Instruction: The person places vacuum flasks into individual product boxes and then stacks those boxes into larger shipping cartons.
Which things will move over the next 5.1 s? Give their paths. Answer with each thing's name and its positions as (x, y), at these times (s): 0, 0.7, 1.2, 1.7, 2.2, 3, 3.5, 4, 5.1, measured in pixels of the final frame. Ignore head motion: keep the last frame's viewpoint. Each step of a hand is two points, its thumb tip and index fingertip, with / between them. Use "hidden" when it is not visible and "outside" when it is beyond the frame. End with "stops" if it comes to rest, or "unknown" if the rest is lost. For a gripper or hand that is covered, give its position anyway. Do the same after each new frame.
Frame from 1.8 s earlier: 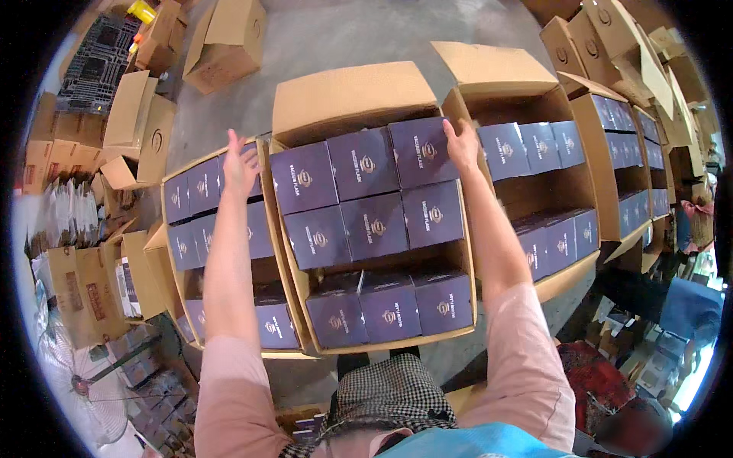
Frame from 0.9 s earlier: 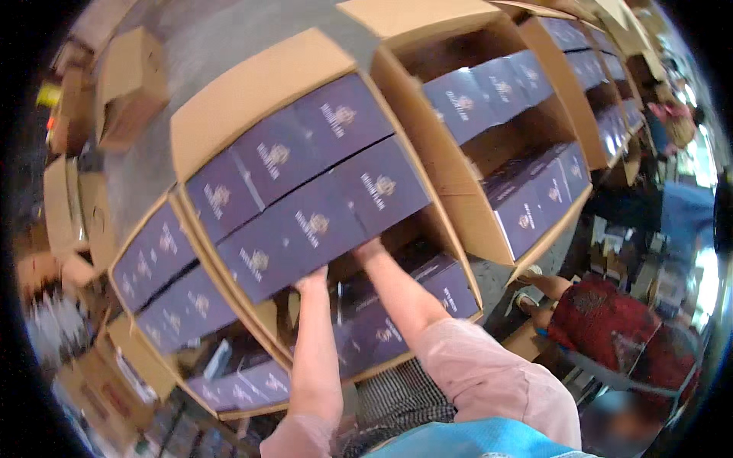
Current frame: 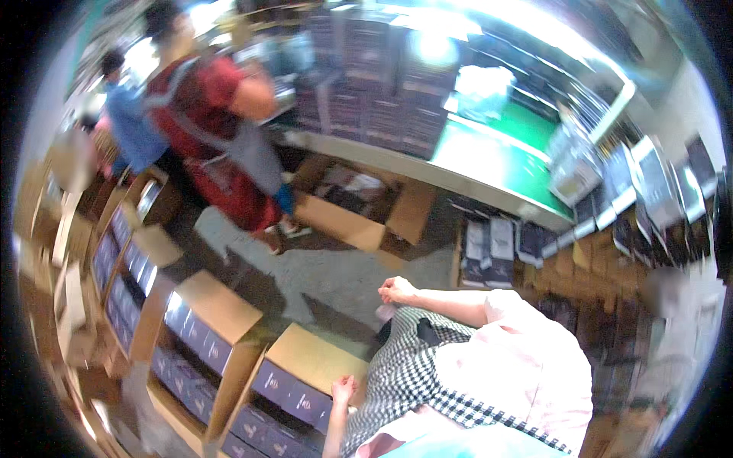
purple vacuum flask box: (655, 183) (655, 183) (655, 183) (655, 183) (674, 197) (564, 155) (560, 156) (555, 168) (564, 147)
blue flask in plastic bag: (472, 92) (472, 92) (472, 92) (472, 92) (472, 92) (472, 92) (496, 85) (570, 129) hidden
left hand: (352, 375)/(353, 377) (511, 214)/(506, 214) (520, 195)/(516, 193) (613, 160)/(612, 158) (674, 161)/(666, 152) (542, 117)/(541, 104) (503, 75)/(497, 75) (576, 120)/(572, 117) (564, 139)/(556, 132)
right hand: (379, 291)/(383, 294) (583, 204)/(582, 204) (573, 213)/(576, 212) (658, 231)/(660, 229) (692, 219)/(690, 224) (582, 164)/(584, 157) (579, 167)/(581, 159) (568, 163)/(580, 157) (587, 149)/(578, 144)

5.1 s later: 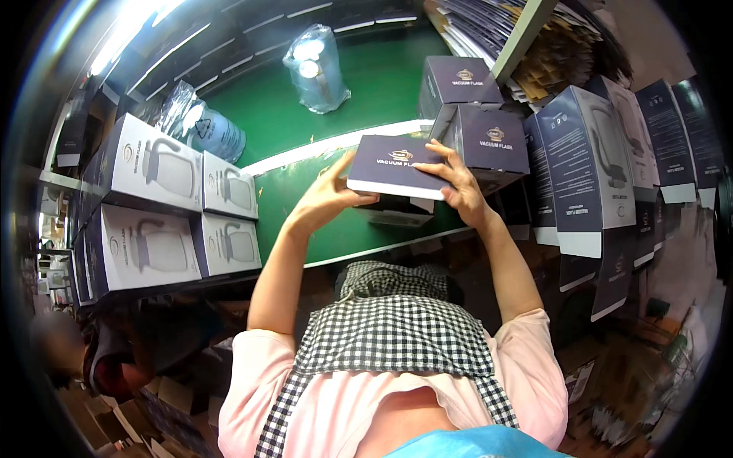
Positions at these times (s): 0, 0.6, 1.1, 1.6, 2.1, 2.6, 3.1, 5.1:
purple vacuum flask box: (396, 174) (395, 176) (395, 180) (394, 178) (394, 178) (405, 212) (487, 203) outside
purple vacuum flask box: (490, 147) (490, 147) (490, 147) (490, 147) (490, 147) (490, 147) (490, 147) outside
purple vacuum flask box: (458, 86) (458, 86) (458, 86) (458, 86) (458, 86) (458, 86) (458, 86) outside
left hand: (376, 195)/(366, 154) (366, 199)/(369, 173) (358, 212)/(362, 192) (381, 219)/(387, 206) (376, 158)/(366, 140) (393, 196)/(380, 166) (452, 182)/(444, 171) outside
right hand: (441, 188)/(422, 165) (410, 216)/(403, 186) (391, 237)/(390, 189) (389, 234)/(387, 228) (386, 227)/(385, 211) (408, 253)/(444, 227) (528, 231)/(539, 224) outside

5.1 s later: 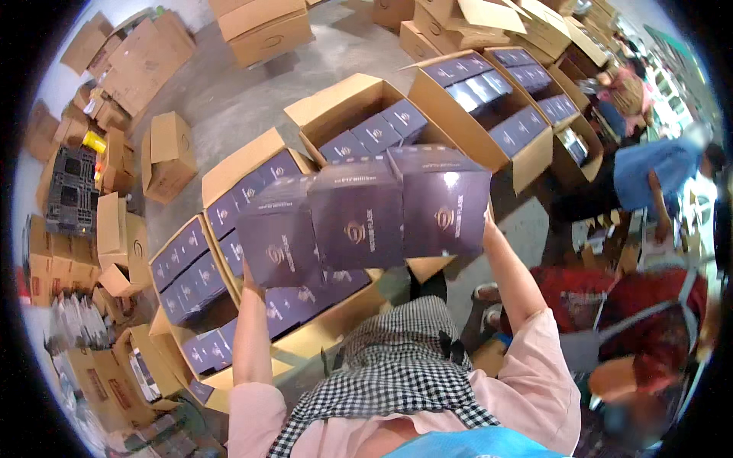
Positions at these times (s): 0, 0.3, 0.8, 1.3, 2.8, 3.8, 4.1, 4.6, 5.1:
purple vacuum flask box: (442, 206) (414, 101) (402, 99) (399, 99) (386, 99) hidden hidden hidden hidden
purple vacuum flask box: (356, 218) (355, 125) (357, 121) (356, 125) (358, 116) hidden hidden hidden hidden
purple vacuum flask box: (281, 237) (306, 147) (316, 136) (317, 141) (327, 125) hidden hidden hidden hidden
left hand: (247, 247)/(260, 240) (275, 170)/(284, 163) (298, 143)/(302, 140) (302, 144)/(305, 141) (373, 181)/(350, 164) (363, 440)/(366, 442) outside outside outside
right hand: (467, 183)/(448, 190) (428, 80)/(418, 90) (406, 81)/(401, 89) (400, 80)/(396, 88) (386, 152)/(375, 155) (330, 306)/(335, 304) (292, 353)/(295, 350) outside unknown

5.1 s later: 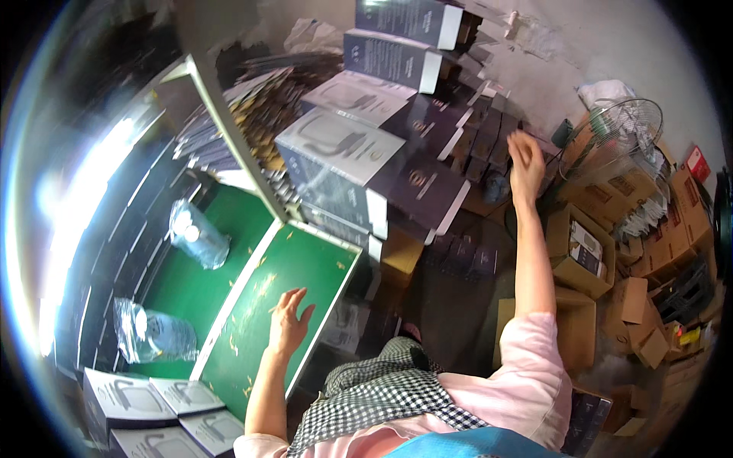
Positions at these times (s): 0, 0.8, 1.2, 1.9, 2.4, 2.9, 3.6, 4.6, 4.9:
blue flask in plastic bag: (156, 333) (156, 333) (156, 333) (156, 333) (156, 333) (156, 333) (156, 333) (173, 295) (211, 332)
purple vacuum flask box: (410, 19) outside outside (179, 266) (197, 296) (186, 312) (224, 284) (238, 331) (210, 328)
purple vacuum flask box: (392, 61) (399, 30) (404, 22) (387, 73) (294, 298) (259, 252) (282, 246) (248, 257) (248, 257)
purple vacuum flask box: hidden hidden outside outside (155, 202) (188, 235) stops
left hand: (309, 308)/(302, 291) outside outside (169, 318)/(169, 312) (180, 323)/(182, 323) (180, 340)/(187, 349) (183, 324)/(194, 332) (183, 313)/(172, 316) (233, 368)/(216, 352)
right hand: (513, 141)/(517, 132) (456, 27)/(460, 23) (463, 12)/(464, 9) (510, 63)/(505, 53) (354, 194)/(346, 165) (276, 210)/(277, 202) (277, 225)/(280, 215) (249, 341)/(236, 340) (252, 352)/(240, 353)

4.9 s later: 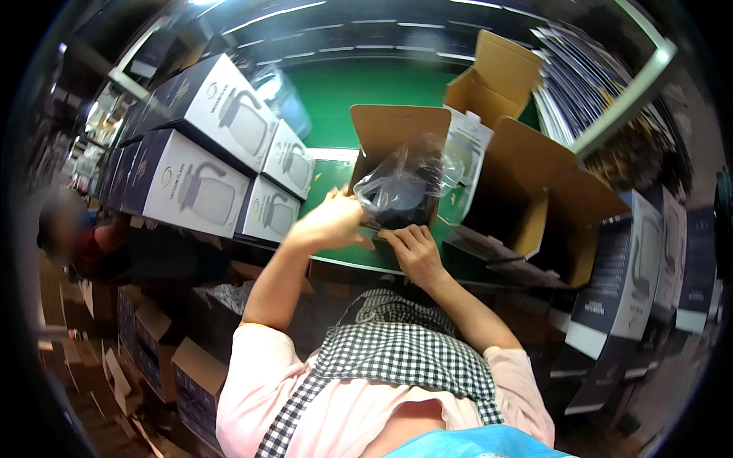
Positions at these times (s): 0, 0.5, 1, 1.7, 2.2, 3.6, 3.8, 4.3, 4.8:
blue flask in plastic bag: hidden hidden hidden hidden hidden (518, 113) (512, 93) (391, 43) (379, 49)
blue flask in plastic bag: (281, 101) (286, 103) (288, 64) (505, 155) (499, 202) stops
purple vacuum flask box: (504, 206) (504, 206) (505, 201) (491, 223) (498, 194) (491, 196) stops
purple vacuum flask box: (481, 109) (481, 109) (481, 109) (481, 109) (481, 109) (399, 122) (404, 119) (371, 113) (386, 130)
left hand: (364, 229)/(370, 198) (288, 108)/(280, 123) (227, 96)/(229, 94) (483, 124)/(471, 129) (470, 239)/(470, 225) (353, 136)/(349, 132) (356, 135)/(352, 132) (360, 126)/(356, 122) (354, 126)/(353, 124)
right hand: (396, 245)/(389, 233) (413, 251)/(407, 241) (479, 247)/(482, 234) (476, 255)/(474, 238) (472, 261)/(478, 247) (528, 116)/(542, 100) (526, 75)/(528, 58) outside (420, 22)/(440, 18)

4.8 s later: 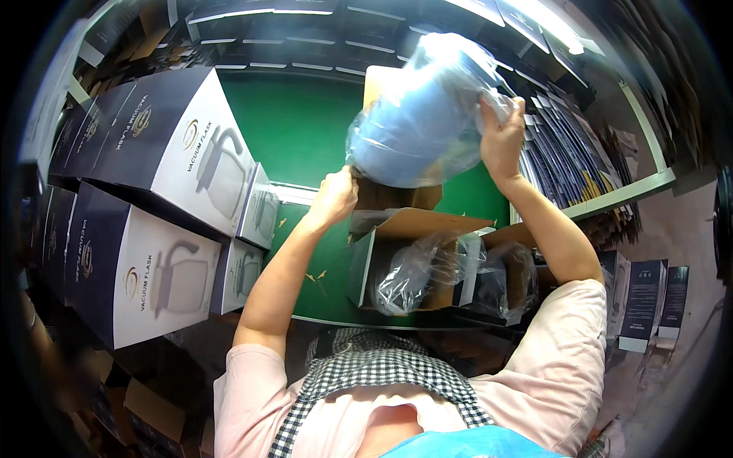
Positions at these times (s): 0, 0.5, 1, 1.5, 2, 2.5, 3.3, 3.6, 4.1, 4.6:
blue flask in plastic bag: (426, 114) (416, 152) (401, 157) (400, 157) (401, 156) (387, 170) stops
purple vacuum flask box: (407, 266) (407, 266) (407, 266) (407, 266) (407, 266) (407, 266) (371, 278) (368, 274) (369, 300) (366, 293)
purple vacuum flask box: (389, 192) (397, 175) (405, 164) (392, 160) (394, 167) (393, 188) stops
left hand: (353, 181)/(350, 176) (368, 180)/(362, 177) (366, 176)/(364, 149) (420, 164)/(450, 163) (425, 161)/(443, 156) (392, 128)/(389, 119) (329, 279)/(326, 259) (373, 295)/(346, 277) (349, 328)/(329, 274) (342, 322)/(340, 302)
right hand: (480, 101)/(496, 99) (442, 165)/(453, 160) (429, 219)/(433, 194) (434, 180)/(433, 172) (433, 198)/(432, 198) (467, 187)/(468, 179) (363, 322)/(375, 280) (361, 277)/(360, 262) (395, 334)/(388, 299) (377, 328)/(375, 296)

